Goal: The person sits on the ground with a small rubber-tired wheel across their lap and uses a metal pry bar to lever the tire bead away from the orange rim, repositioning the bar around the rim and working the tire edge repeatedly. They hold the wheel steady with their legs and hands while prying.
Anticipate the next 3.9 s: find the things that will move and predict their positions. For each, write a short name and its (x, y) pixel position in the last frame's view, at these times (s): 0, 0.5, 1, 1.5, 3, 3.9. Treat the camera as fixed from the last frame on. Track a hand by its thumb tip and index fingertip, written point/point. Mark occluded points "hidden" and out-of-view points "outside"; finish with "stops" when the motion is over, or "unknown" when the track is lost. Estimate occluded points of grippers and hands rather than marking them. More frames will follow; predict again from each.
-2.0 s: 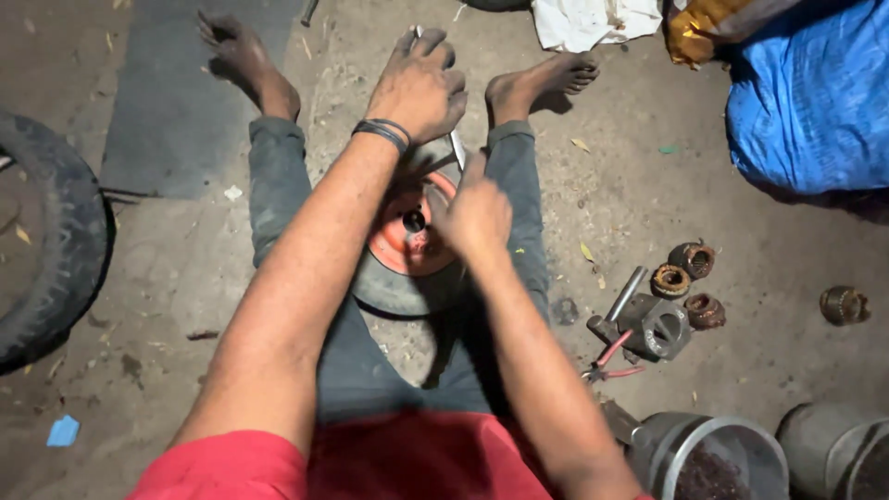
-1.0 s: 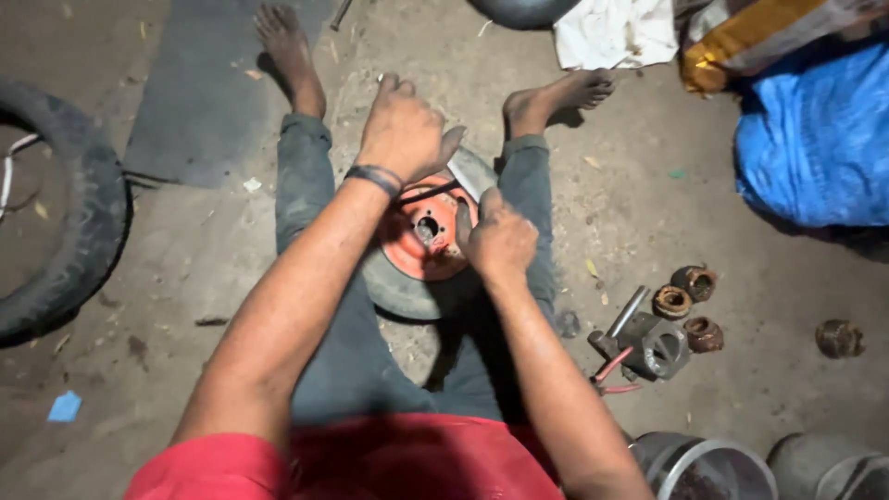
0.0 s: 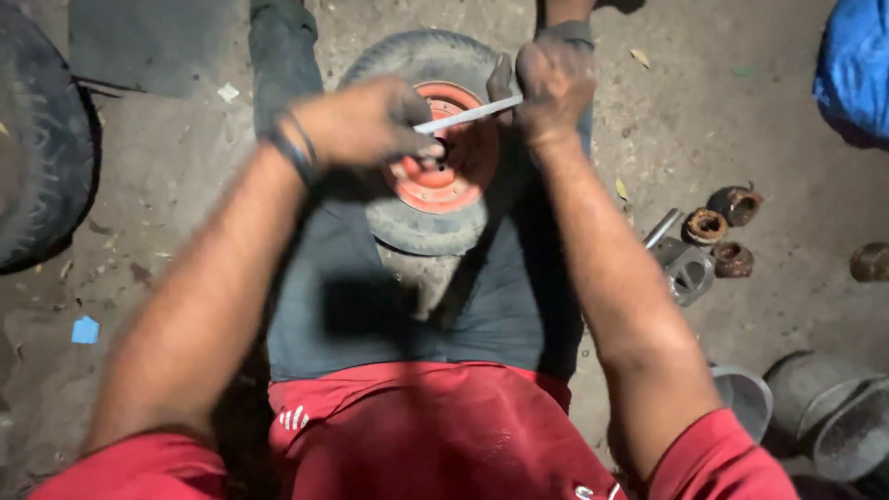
metal T-handle wrench: (458, 119) (468, 118) (459, 125) (388, 145) (472, 125) (436, 88)
left hand: (435, 157)/(422, 149) (477, 175)/(475, 176) (501, 25)/(477, 15) (430, 260)/(418, 227) (484, 137)/(493, 97) (482, 106)/(486, 107)
right hand: (493, 70)/(524, 67) (473, 64)/(494, 10) (430, 214)/(481, 168) (367, 19)/outside (457, 46)/(465, 39) (504, 78)/(524, 83)

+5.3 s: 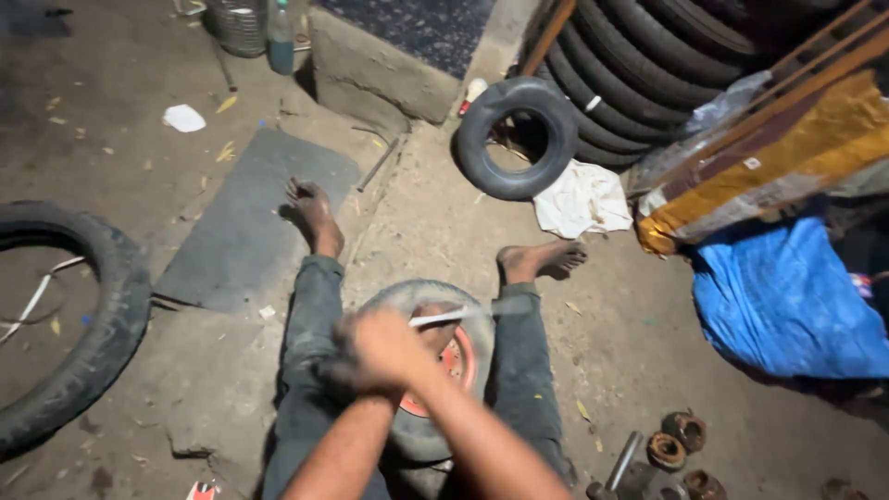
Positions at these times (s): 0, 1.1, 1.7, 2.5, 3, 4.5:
metal T-handle wrench: (436, 319) (445, 359) (437, 324) (438, 362) (456, 329) (472, 368)
left hand: (456, 320)/(447, 310) (473, 347)/(469, 350) (472, 325)/(464, 333) (472, 343)/(467, 350) (469, 333)/(461, 338) (480, 373)/(487, 362)
right hand: (335, 373)/(351, 343) (523, 306)/(517, 314) (352, 372)/(374, 348) (485, 264)/(495, 270) (331, 350)/(365, 324) (474, 296)/(475, 287)

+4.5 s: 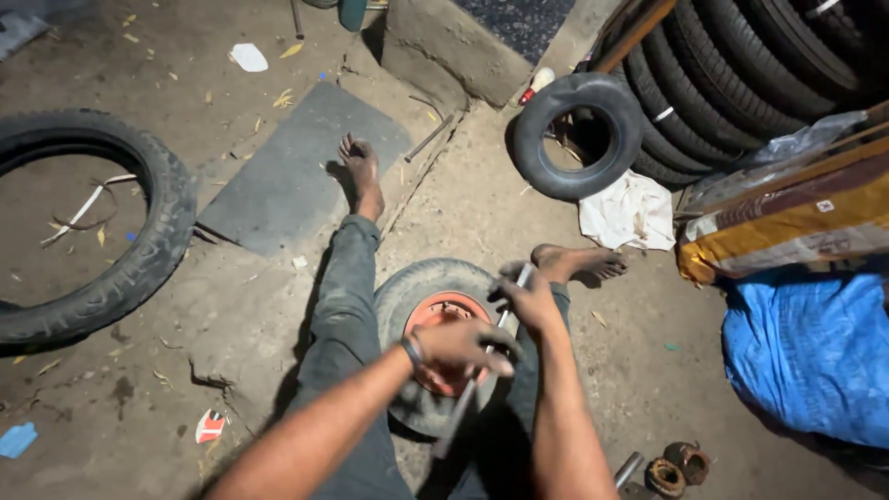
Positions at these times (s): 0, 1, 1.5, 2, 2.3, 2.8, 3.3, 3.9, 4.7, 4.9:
metal T-handle wrench: (486, 354) (461, 337) (486, 310) (455, 321) (458, 346) (478, 313) (468, 315) (441, 309) (467, 330) (472, 311)
left hand: (495, 360)/(502, 352) (482, 337)/(494, 330) (471, 335)/(478, 335) (457, 286)/(449, 274) (427, 368)/(419, 339) (486, 375)/(478, 342) (471, 295)/(449, 287) (465, 320)/(457, 298) (414, 408)/(420, 364) (456, 339)/(462, 323)
right hand: (500, 285)/(502, 277) (364, 396)/(390, 392) (510, 378)/(517, 367) (541, 354)/(538, 346) (560, 306)/(549, 310) (472, 323)/(469, 289) (467, 344)/(484, 304) (442, 322)/(434, 301) (458, 315)/(509, 283) (458, 325)/(462, 281)

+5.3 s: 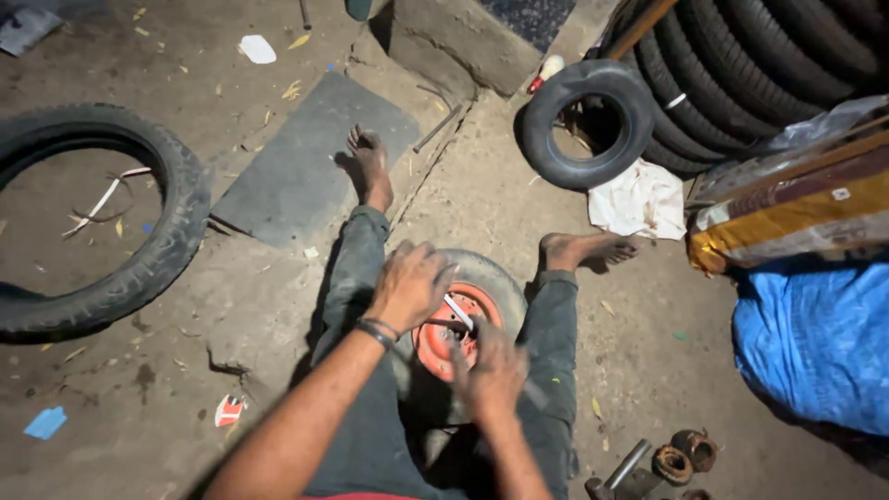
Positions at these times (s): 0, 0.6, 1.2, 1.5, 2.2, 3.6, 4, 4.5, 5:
metal T-handle wrench: (457, 312) (451, 319) (488, 342) (489, 299) (480, 351) (540, 379) (512, 394) (475, 374) (480, 367)
left hand: (448, 272)/(437, 265) (460, 342)/(457, 315) (496, 384)/(499, 353) (501, 319)/(489, 314) (481, 338)/(487, 336) (420, 330)/(419, 332) (417, 331)/(417, 325) (420, 324)/(415, 330) (426, 317)/(423, 317)
right hand: (458, 339)/(478, 313) (447, 345)/(442, 318) (483, 241)/(505, 214) (493, 344)/(512, 303) (544, 366)/(547, 363) (556, 379)/(551, 390) (525, 400)/(529, 389) (468, 383)/(476, 370) (467, 389)/(486, 372)

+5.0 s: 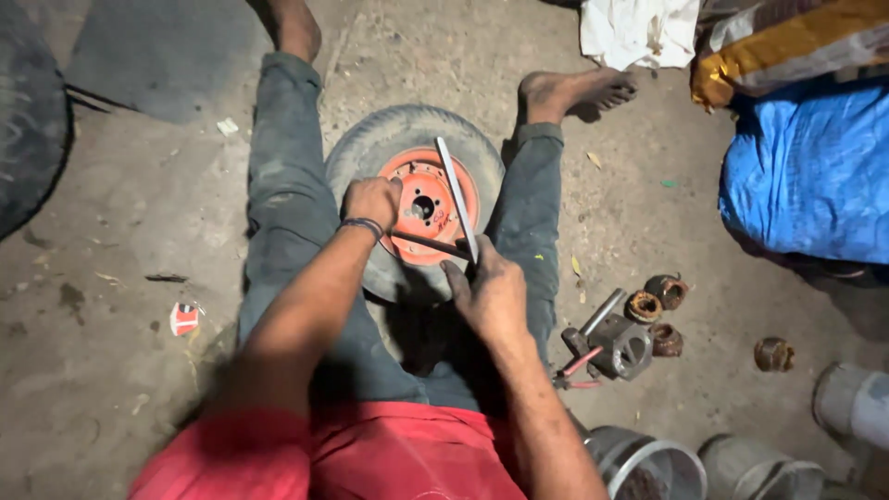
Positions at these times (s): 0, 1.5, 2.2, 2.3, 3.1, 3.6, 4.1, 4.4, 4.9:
metal T-handle wrench: (458, 239) (455, 212) (449, 247) (444, 237) (425, 235) (457, 238) (435, 227) (429, 231) (443, 240)
left hand: (393, 190)/(390, 190) (437, 221)/(411, 205) (442, 248)/(419, 230) (434, 272)/(417, 230) (443, 183)/(423, 152) (453, 307)/(438, 241) (460, 173)/(444, 155) (433, 233)/(408, 213) (433, 324)/(424, 264)
right hand: (445, 266)/(465, 246) (490, 205)/(479, 204) (497, 198)/(516, 202) (495, 165)/(526, 160) (445, 250)/(444, 236) (466, 189)/(509, 156) (440, 257)/(456, 220) (440, 198)/(442, 171) (431, 223)/(476, 171)

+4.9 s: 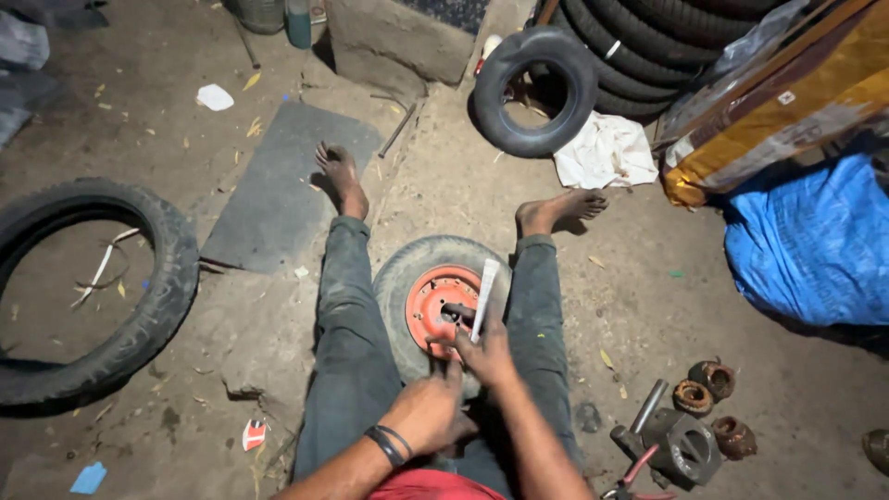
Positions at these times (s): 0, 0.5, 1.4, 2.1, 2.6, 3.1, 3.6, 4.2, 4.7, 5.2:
metal T-handle wrench: (472, 340) (446, 329) (463, 316) (492, 337) (479, 327) (474, 313) (445, 332) (476, 331) (456, 329) (483, 342)
left hand: (472, 421)/(459, 364) (442, 308)/(430, 302) (476, 280)/(465, 260) (466, 414)/(455, 378) (484, 288)/(479, 279) (480, 375)/(450, 325) (489, 282)/(480, 276) (506, 354)/(501, 343) (491, 325)/(481, 331) (504, 329)/(495, 336)
right hand: (461, 327)/(492, 279) (469, 321)/(467, 301) (456, 355)/(474, 302) (497, 328)/(539, 302) (493, 351)/(492, 328) (480, 279)/(523, 258) (478, 338)/(477, 327) (426, 243)/(428, 223) (502, 364)/(507, 382) (386, 412)/(410, 410)

